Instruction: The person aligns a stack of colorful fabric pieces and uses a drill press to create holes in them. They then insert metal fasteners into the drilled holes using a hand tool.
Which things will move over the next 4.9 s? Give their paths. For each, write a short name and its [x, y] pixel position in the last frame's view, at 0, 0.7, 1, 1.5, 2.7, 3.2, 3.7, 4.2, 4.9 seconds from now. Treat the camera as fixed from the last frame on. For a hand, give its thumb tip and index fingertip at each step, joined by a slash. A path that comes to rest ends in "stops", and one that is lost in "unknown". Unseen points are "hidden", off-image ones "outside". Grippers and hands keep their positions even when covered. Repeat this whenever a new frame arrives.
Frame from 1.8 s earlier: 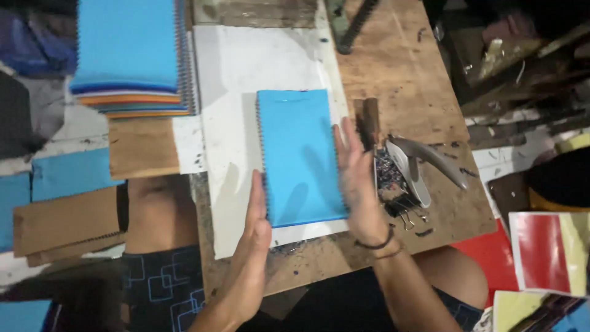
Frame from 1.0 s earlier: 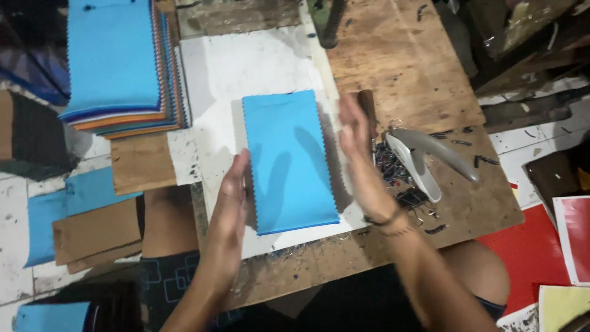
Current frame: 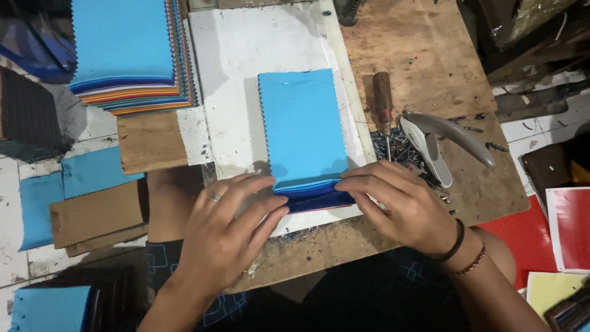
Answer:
left hand: [282, 213]/[281, 199] [281, 208]/[280, 197] [268, 218]/[277, 210] [275, 212]/[278, 207] [278, 207]/[280, 210] [293, 189]/[258, 148] [277, 97]/[233, 73] [282, 126]/[248, 96] [278, 233]/[275, 197]
right hand: [354, 194]/[340, 184] [355, 200]/[346, 188] [353, 206]/[342, 194] [346, 204]/[343, 194] [348, 198]/[349, 192] [352, 169]/[349, 133] [329, 87]/[336, 68] [333, 96]/[345, 64] [333, 218]/[331, 192]

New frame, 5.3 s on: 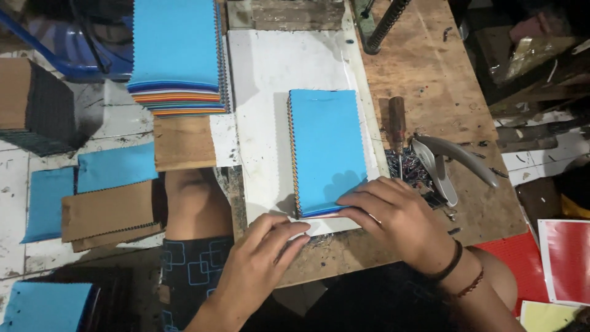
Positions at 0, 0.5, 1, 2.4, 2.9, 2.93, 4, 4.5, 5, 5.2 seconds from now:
black binder clip: [435, 200] [435, 200] [435, 200] [435, 200] [429, 204] [424, 208] [326, 240] [308, 231] stops
left hand: [305, 241]/[305, 227] [305, 234]/[306, 215] [290, 233]/[291, 210] [284, 187]/[298, 221] [311, 202]/[313, 218] [312, 204]/[313, 217] [304, 195]/[302, 222] [308, 201]/[298, 225] [308, 202]/[290, 224] [310, 198]/[308, 221]
right hand: [345, 216]/[339, 199] [347, 186]/[342, 173] [320, 225]/[322, 194] [329, 213]/[330, 184] [424, 250]/[434, 224] [417, 247]/[425, 223] [323, 252]/[327, 282] [311, 244]/[316, 280] [314, 245]/[317, 281] [314, 246]/[321, 283]

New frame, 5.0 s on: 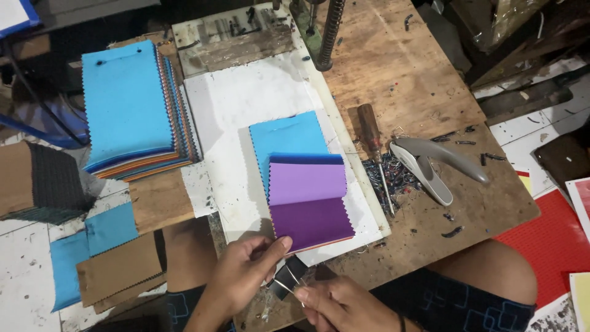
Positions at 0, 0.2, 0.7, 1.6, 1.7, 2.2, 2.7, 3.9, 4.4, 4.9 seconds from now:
blue-topped fabric swatch stack: [301, 181] [301, 180] [300, 181] [298, 186] [299, 185] [300, 188] [294, 188] [280, 198] [281, 196] [284, 194]
black binder clip: [288, 278] [287, 280] [290, 273] [310, 252] [308, 254] [292, 298] [292, 298] [292, 298] [249, 324] [259, 312]
left hand: [288, 242]/[273, 269] [288, 239]/[293, 260] [289, 244]/[280, 268] [288, 243]/[272, 277] [289, 238]/[270, 260] [308, 196]/[294, 167] [295, 259]/[280, 222] [228, 265]/[225, 258] [238, 253]/[248, 255] [251, 246]/[249, 249]
right hand: [299, 288]/[312, 324] [299, 290]/[314, 326] [304, 276]/[320, 324] [324, 247]/[316, 293] [327, 246]/[318, 296] [337, 190]/[340, 159] [334, 214]/[327, 198] [302, 128]/[306, 136] [298, 129]/[324, 140] [302, 128]/[306, 139]

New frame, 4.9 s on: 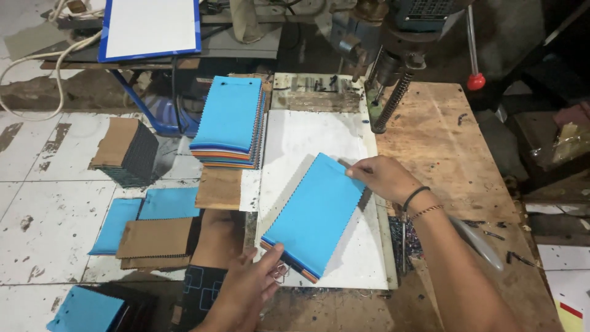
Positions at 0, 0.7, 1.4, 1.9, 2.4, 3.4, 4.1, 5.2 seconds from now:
blue-topped fabric swatch stack: [316, 216] [343, 189] [335, 126] [332, 127] [334, 127] [335, 121] [341, 127] [338, 127]
black binder clip: [281, 269] [284, 172] [285, 125] [280, 129] [280, 117] [280, 117] hidden hidden
drill press feed handle with red knobs: [472, 44] [472, 44] [472, 44] [472, 44] [472, 44] [472, 44] [472, 44] outside
left hand: [279, 243]/[274, 249] [291, 181]/[278, 168] [290, 111]/[283, 99] [284, 106]/[280, 96] [300, 153]/[304, 136] [298, 147]/[302, 130] [329, 159]/[311, 105] [329, 159]/[310, 105]
right hand: [348, 171]/[348, 181] [392, 183]/[394, 186] [385, 126]/[384, 126] [380, 127]/[384, 127] [388, 128]/[383, 128] [384, 125]/[380, 127] [383, 123]/[380, 130] outside

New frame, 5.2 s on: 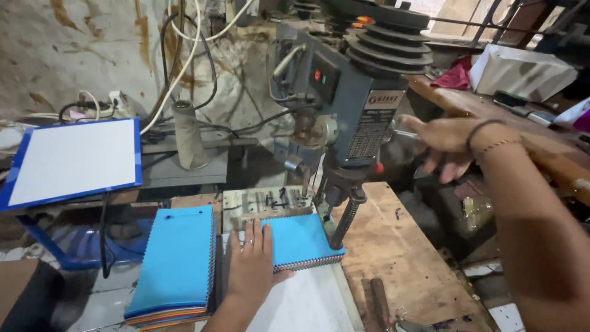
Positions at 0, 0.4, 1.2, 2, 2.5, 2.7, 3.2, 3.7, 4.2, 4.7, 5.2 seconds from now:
drill press feed handle with red knobs: [402, 134] [404, 143] [408, 110] [414, 119] [406, 125] [406, 126] [397, 125] [390, 126] [386, 127] [397, 129] [406, 132]
right hand: [401, 118]/[412, 103] [415, 87]/[400, 91] [470, 64]/[457, 74] [435, 109]/[459, 144] [419, 122]/[458, 134] [419, 123]/[449, 139] [420, 125]/[447, 144] [415, 128]/[441, 139] [411, 127]/[440, 140] [429, 116]/[455, 140] [441, 118]/[462, 153]

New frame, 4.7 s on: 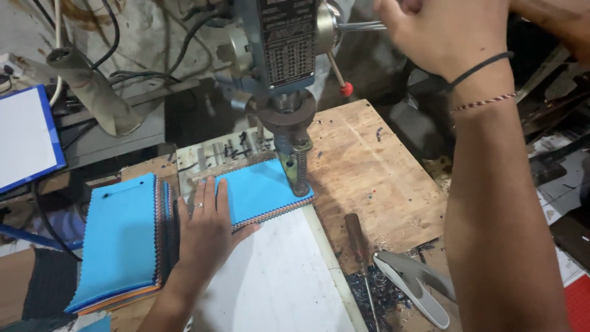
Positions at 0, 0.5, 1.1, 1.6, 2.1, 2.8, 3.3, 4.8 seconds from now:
drill press feed handle with red knobs: [358, 27] [368, 29] [374, 31] [370, 34] [372, 35] [373, 37] [374, 38] [381, 50]
right hand: outside/[425, 24] outside/[437, 42] outside/[435, 36] [415, 5]/[437, 57] [415, 7]/[435, 60] [415, 9]/[433, 65] [414, 12]/[431, 65] [395, 63]/[421, 83]

